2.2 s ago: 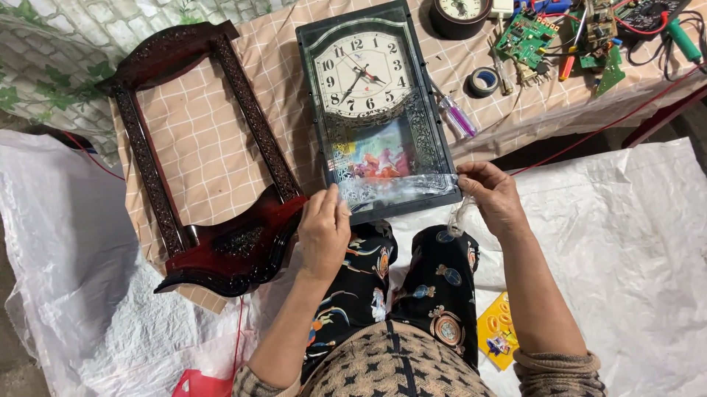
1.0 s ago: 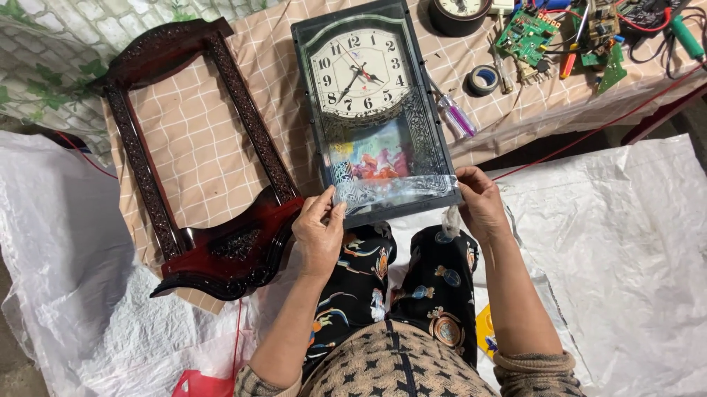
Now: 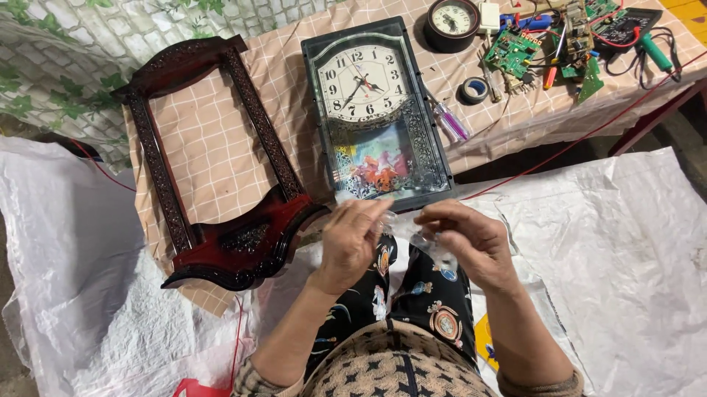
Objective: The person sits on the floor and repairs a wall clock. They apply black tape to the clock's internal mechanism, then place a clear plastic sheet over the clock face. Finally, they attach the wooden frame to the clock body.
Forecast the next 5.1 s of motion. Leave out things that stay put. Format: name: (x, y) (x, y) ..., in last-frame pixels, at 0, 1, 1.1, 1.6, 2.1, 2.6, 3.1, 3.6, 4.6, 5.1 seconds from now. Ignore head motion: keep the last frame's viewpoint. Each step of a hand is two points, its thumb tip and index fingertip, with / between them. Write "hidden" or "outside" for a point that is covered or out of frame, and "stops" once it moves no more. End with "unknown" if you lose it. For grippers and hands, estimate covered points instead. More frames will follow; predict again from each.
clear plastic strip: (414, 234) (363, 243) (366, 246) (370, 246) (451, 281) (433, 301) (501, 222) (490, 246) (440, 218) (442, 225)
left hand: (386, 216)/(390, 198) (348, 210)/(364, 210) (346, 207)/(360, 208) (269, 202)/(281, 201) (296, 304)/(304, 271) (315, 315)/(318, 237) (486, 257)/(475, 251) (513, 210)/(489, 195) (465, 252)/(470, 228) (424, 192)/(428, 183)
right hand: (430, 237)/(422, 212) (383, 255)/(388, 241) (388, 259)/(389, 247) (464, 282)/(460, 281) (615, 262)/(619, 259) (551, 274)/(560, 256) (563, 247)/(547, 194) (505, 236)/(495, 226) (470, 243)/(473, 235) (487, 265)/(483, 260)

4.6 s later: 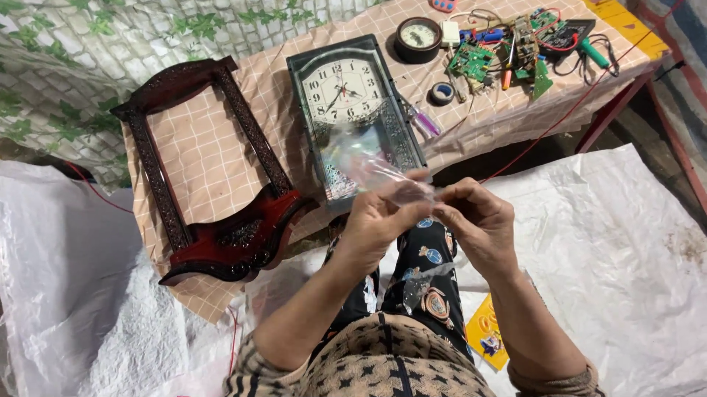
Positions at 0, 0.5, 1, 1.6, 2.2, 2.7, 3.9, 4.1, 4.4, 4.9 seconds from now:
clear plastic strip: (403, 185) (408, 195) (402, 208) (373, 239) (390, 229) (366, 225) (374, 169) (367, 159) (369, 151) (369, 141)
left hand: (424, 206)/(427, 187) (387, 163)/(392, 158) (313, 201)/(351, 207) (340, 217)/(360, 188) (333, 210)/(349, 184) (316, 195)/(324, 181) (331, 161)/(330, 142) (329, 150)/(330, 147) (328, 141)/(333, 143) (327, 142)/(331, 139)
right hand: (433, 207)/(436, 200) (452, 229)/(449, 225) (483, 201)/(468, 212) (413, 286)/(410, 238) (443, 254)/(434, 242) (435, 248)/(432, 239) (415, 179)/(413, 156) (415, 160)/(415, 157) (409, 153)/(412, 155) (408, 138)/(409, 136)

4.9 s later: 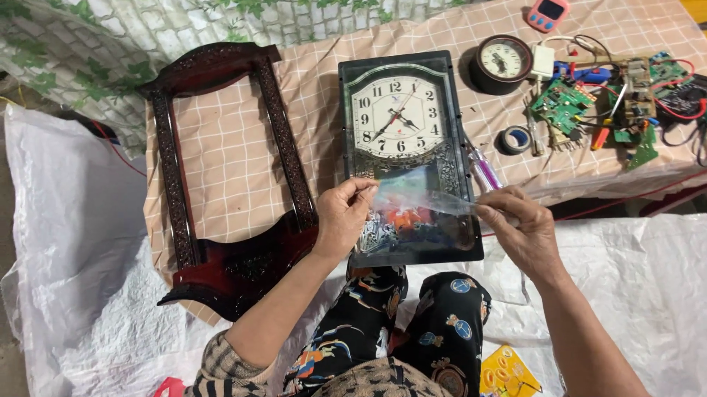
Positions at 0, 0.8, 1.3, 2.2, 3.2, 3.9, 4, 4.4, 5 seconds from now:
clear plastic strip: (423, 201) (407, 174) (418, 172) (419, 179) (421, 262) (390, 251) (389, 249) stops
left hand: (373, 190)/(378, 186) (385, 158)/(392, 155) (379, 155)/(386, 155) (364, 167)/(369, 162) (396, 248)/(403, 247) (351, 247)/(352, 242) (354, 247)/(350, 238) (351, 244)/(346, 235) (347, 241)/(346, 242)
right hand: (473, 210)/(474, 206) (433, 180)/(432, 169) (465, 188)/(464, 184) (488, 195)/(486, 194) (451, 271)/(447, 261) (427, 250)/(430, 246) (427, 247)/(432, 244) (427, 246)/(437, 239) (432, 245)/(439, 238)

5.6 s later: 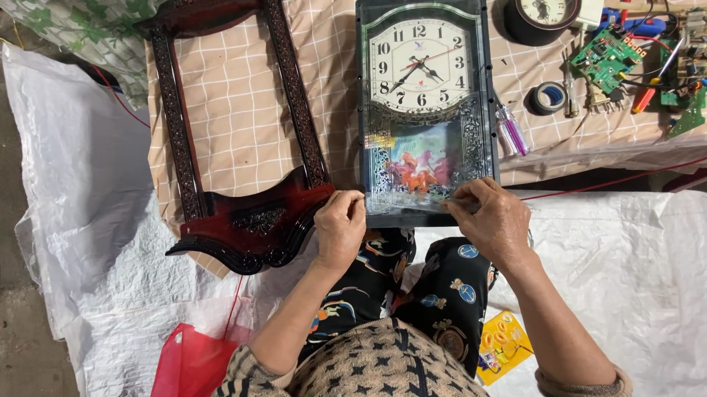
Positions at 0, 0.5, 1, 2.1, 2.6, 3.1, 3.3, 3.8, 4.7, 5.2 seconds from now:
clear plastic strip: (405, 202) (410, 202) (423, 201) (428, 200) (427, 198) (429, 193) (429, 191) (428, 189) stops
left hand: (361, 199)/(364, 198) (378, 203)/(363, 197) (378, 204)/(363, 196) (373, 202)/(357, 195) (373, 202)/(357, 195) (367, 194)/(355, 189) (360, 192)/(356, 187) (367, 194)/(357, 182) (361, 193)/(357, 191) (353, 193)/(353, 181)
right hand: (449, 204)/(459, 198) (454, 205)/(460, 199) (483, 207)/(484, 199) (486, 200)/(491, 193) (484, 198)/(488, 195) (508, 198)/(500, 189) (498, 193)/(493, 194) (498, 187)/(492, 198) (504, 187)/(494, 196) (481, 196)/(484, 186)

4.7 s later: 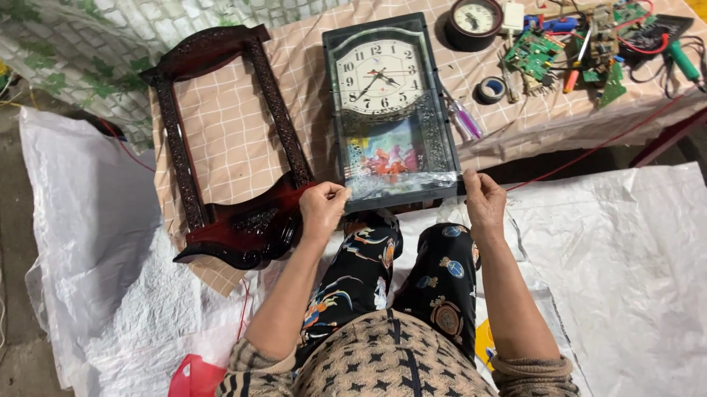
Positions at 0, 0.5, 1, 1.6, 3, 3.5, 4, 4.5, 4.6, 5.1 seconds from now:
black rectangular wall clock body: (391, 112) (391, 112) (391, 112) (391, 112) (391, 112) (392, 123) (386, 114) (380, 108) (378, 105) (385, 101)
clear plastic strip: (403, 183) (402, 186) (401, 186) (400, 185) (434, 157) hidden hidden hidden hidden hidden
left hand: (348, 194)/(346, 194) (341, 193)/(341, 184) (335, 192)/(337, 192) (334, 192)/(335, 192) (351, 173)/(349, 153) (343, 94)/(328, 89) (341, 75)/(324, 68) (339, 79)/(331, 70) (334, 82)/(327, 71) (340, 73)/(326, 60)
right hand: (469, 172)/(463, 181) (453, 185)/(454, 176) (456, 182)/(456, 175) (462, 177)/(460, 172) (531, 163)/(530, 159) (523, 214)/(518, 204) (454, 139)/(450, 114) (432, 151)/(439, 117) (430, 150)/(438, 115) (428, 145)/(440, 109)

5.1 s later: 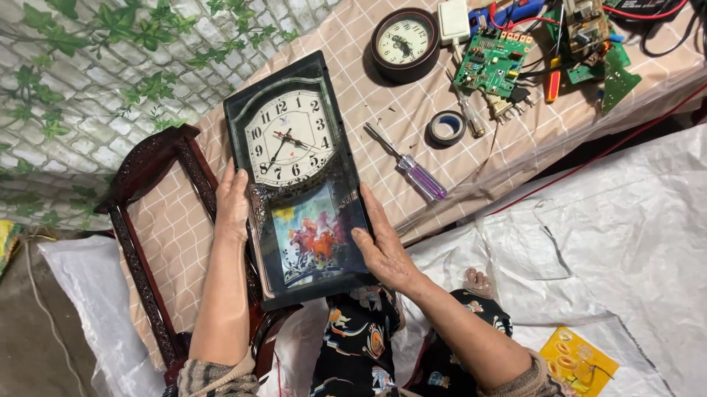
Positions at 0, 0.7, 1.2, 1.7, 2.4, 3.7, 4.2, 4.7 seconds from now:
black rectangular wall clock body: (300, 183) (306, 176) (299, 172) (291, 179) (290, 183) (282, 210) stops
dark red carved wooden frame: (182, 256) (182, 256) (182, 256) (182, 256) (182, 256) (174, 275) (127, 320) (101, 368)
left hand: (247, 167)/(237, 149) (239, 173)/(224, 154) (239, 164)/(220, 148) (239, 166)/(219, 148) (250, 165)/(230, 148) (201, 244)/(182, 240) (83, 302)/(103, 286) outside
right hand: (355, 227)/(361, 180) (362, 223)/(364, 182) (372, 182)/(363, 160) (361, 161)/(351, 139) (400, 122)/(394, 107) (412, 132)/(410, 116) (358, 241)/(358, 235) (323, 290)/(322, 281)

